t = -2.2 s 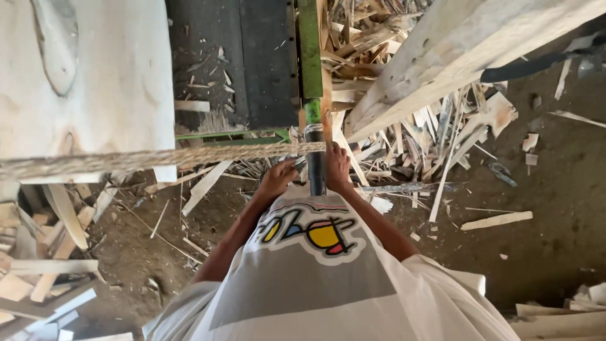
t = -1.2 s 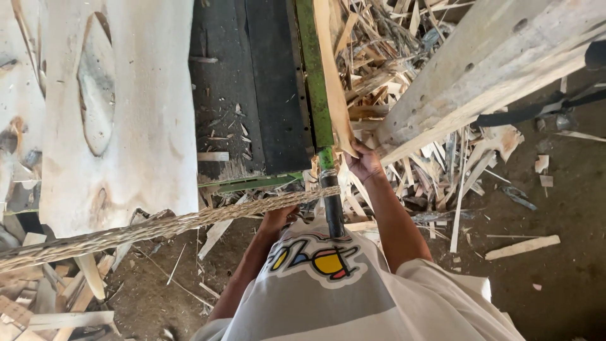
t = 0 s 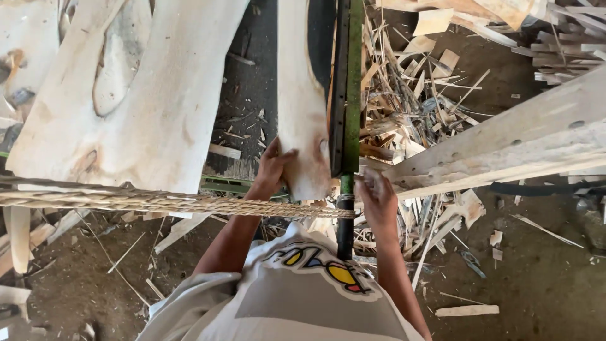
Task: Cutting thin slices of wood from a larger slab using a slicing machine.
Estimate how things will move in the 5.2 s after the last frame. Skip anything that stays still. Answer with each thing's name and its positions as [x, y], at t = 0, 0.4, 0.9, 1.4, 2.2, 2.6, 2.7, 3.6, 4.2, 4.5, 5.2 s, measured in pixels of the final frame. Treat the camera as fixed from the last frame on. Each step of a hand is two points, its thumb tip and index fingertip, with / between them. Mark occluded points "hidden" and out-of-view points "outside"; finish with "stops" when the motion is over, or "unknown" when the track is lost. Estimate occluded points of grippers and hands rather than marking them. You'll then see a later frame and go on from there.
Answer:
green slicer blade arm with black handle: [351, 128] [348, 124] [336, 128] [339, 119] [326, 122] [319, 123] [324, 122] [316, 123] [327, 124] [336, 123] [337, 133]
long wood veneer strip with dark curved notch: [299, 90] [303, 98] [303, 114] [309, 116] [314, 119] [305, 120] [306, 119] [299, 119] [307, 115] [314, 111] [314, 120]
left hand: [292, 152]/[284, 135] [295, 165]/[290, 143] [291, 213]/[286, 195] [298, 204]/[289, 186] [304, 202]/[306, 203] [302, 195]/[302, 187] [299, 193]/[299, 185] [303, 183]/[295, 161] [303, 175]/[294, 155] [309, 155]/[299, 134] [311, 157]/[300, 131]
right hand: [355, 186]/[363, 169] [334, 220]/[339, 200] [324, 222]/[330, 203] [339, 215]/[345, 189] [329, 214]/[337, 192] [321, 211]/[329, 197] [322, 209]/[330, 195] [319, 206]/[329, 192] [322, 206]/[335, 195] [328, 205]/[341, 194] [327, 210]/[340, 200]

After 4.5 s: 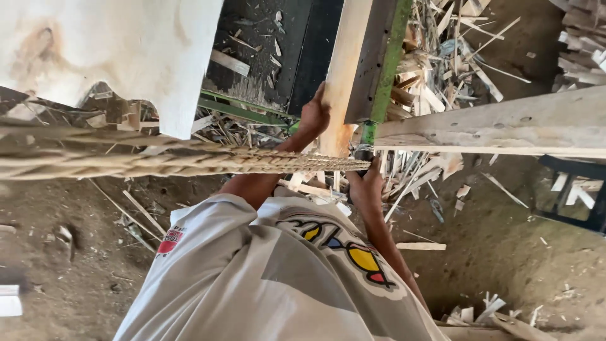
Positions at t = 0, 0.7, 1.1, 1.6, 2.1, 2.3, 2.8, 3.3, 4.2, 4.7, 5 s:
green slicer blade arm with black handle: [385, 81] [370, 90] [396, 82] [410, 78] [410, 78] [410, 78] [436, 87] [391, 94] [395, 88] [396, 91] [402, 93]
long wood veneer strip with dark curved notch: [345, 57] [342, 67] [343, 64] [346, 57] [309, 46] [262, 34] [216, 27] [213, 28] [286, 45] [272, 53] [242, 45]
left hand: [327, 107]/[321, 80] [330, 110]/[323, 77] [327, 112]/[320, 86] [322, 121]/[325, 111] [316, 54]/[313, 47] [287, 39]/[281, 37] [278, 46]/[274, 47] [274, 46]/[275, 46] [260, 123]/[240, 89] [236, 122]/[233, 119] [195, 111]/[181, 90]
right hand: [348, 167]/[362, 157] [338, 169]/[351, 161] [360, 171]/[367, 161] [321, 178]/[322, 164] [364, 148]/[360, 149] [404, 136]/[409, 124] [381, 182]/[392, 168] [348, 176]/[359, 162] [348, 179]/[357, 167] [349, 180]/[358, 167] [355, 183]/[366, 166]

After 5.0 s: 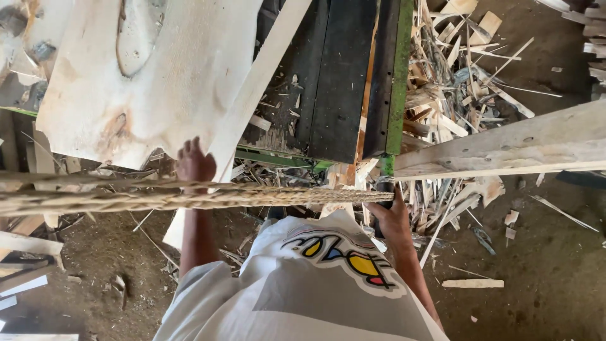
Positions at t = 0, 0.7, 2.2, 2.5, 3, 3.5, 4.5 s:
green slicer blade arm with black handle: [397, 112] [370, 83] stops
long wood veneer strip with dark curved notch: [251, 90] [249, 60] hidden hidden hidden hidden hidden
narrow wood veneer strip with brown knot: hidden hidden hidden hidden hidden [354, 67] [399, 50]
left hand: [216, 152]/[203, 136] [231, 105]/[230, 102] [180, 168]/[186, 162] [239, 136]/[258, 136] [264, 158]/[266, 153] [252, 172]/[254, 169] [371, 47]/[361, 16]
right hand: [366, 203]/[376, 186] [374, 203]/[356, 204] [224, 196]/[220, 180] [299, 185]/[295, 178] [334, 164]/[332, 159] [321, 140]/[322, 137] [393, 159]/[399, 146]

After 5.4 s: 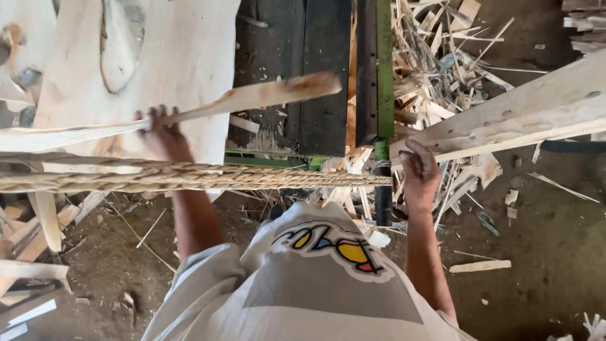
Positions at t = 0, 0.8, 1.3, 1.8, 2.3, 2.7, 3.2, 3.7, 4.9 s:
green slicer blade arm with black handle: [384, 95] [395, 74] [353, 95] [387, 76] [396, 74] [396, 65] [393, 71] [383, 87] [356, 89]
narrow wood veneer strip with brown knot: [161, 121] [176, 116] [172, 109] [189, 107] [325, 59] [325, 50] [325, 61] [330, 89] [253, 100]
left hand: [147, 116]/[136, 113] [211, 97]/[213, 106] [201, 102]/[200, 105] [204, 101]/[199, 104] [259, 83]/[252, 93] [250, 35]/[252, 44] [262, 37]/[260, 37] [296, 95]/[292, 93] [276, 123]/[274, 117]
right hand: [402, 156]/[410, 143] [414, 147]/[414, 131] [378, 174]/[395, 131] [380, 174]/[395, 140] [385, 171]/[399, 140] [386, 175]/[406, 142] [381, 185]/[405, 152] [382, 187]/[400, 155] [392, 163]/[392, 153]

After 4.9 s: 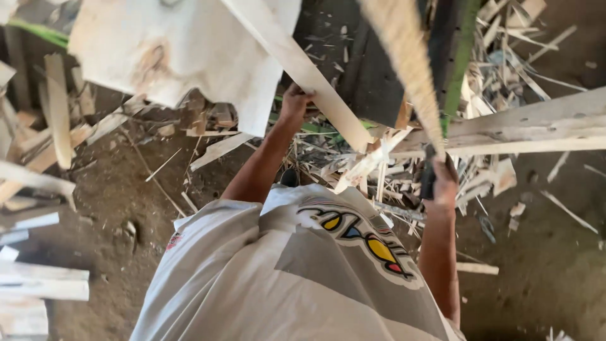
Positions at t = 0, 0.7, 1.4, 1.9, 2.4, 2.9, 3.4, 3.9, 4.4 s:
green slicer blade arm with black handle: [454, 76] [333, 97] stops
narrow wood veneer strip with brown knot: [292, 59] [256, 112] [240, 114] [232, 137] outside stops
large pale veneer sheet with oval hole: [189, 24] [189, 24] [189, 24] [189, 24] [189, 24] [189, 24] [278, 18] [285, 30] [275, 26]
left hand: [312, 90]/[310, 83] [239, 102]/[221, 98] [211, 86]/[204, 83] [162, 114]/[162, 122] outside [151, 137]/[133, 127] [169, 111]/[132, 91] [154, 96]/[152, 95] [154, 91]/[155, 84]
right hand: [428, 160]/[427, 149] [309, 190]/[306, 183] [309, 189]/[307, 184] [315, 173]/[316, 161] [111, 153]/[96, 117] [232, 155]/[227, 138] [307, 152]/[334, 133] [320, 153]/[335, 152] [315, 154]/[333, 154]

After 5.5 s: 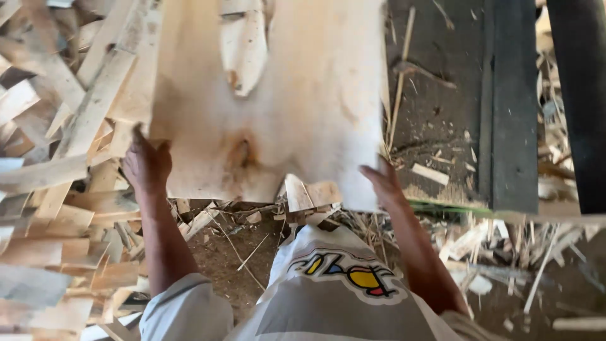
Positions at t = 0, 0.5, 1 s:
large pale veneer sheet with oval hole: [279, 66] [255, 66] [255, 66]
right hand: [359, 166]/[370, 151] [448, 208]/[456, 199] [435, 237]/[441, 228]

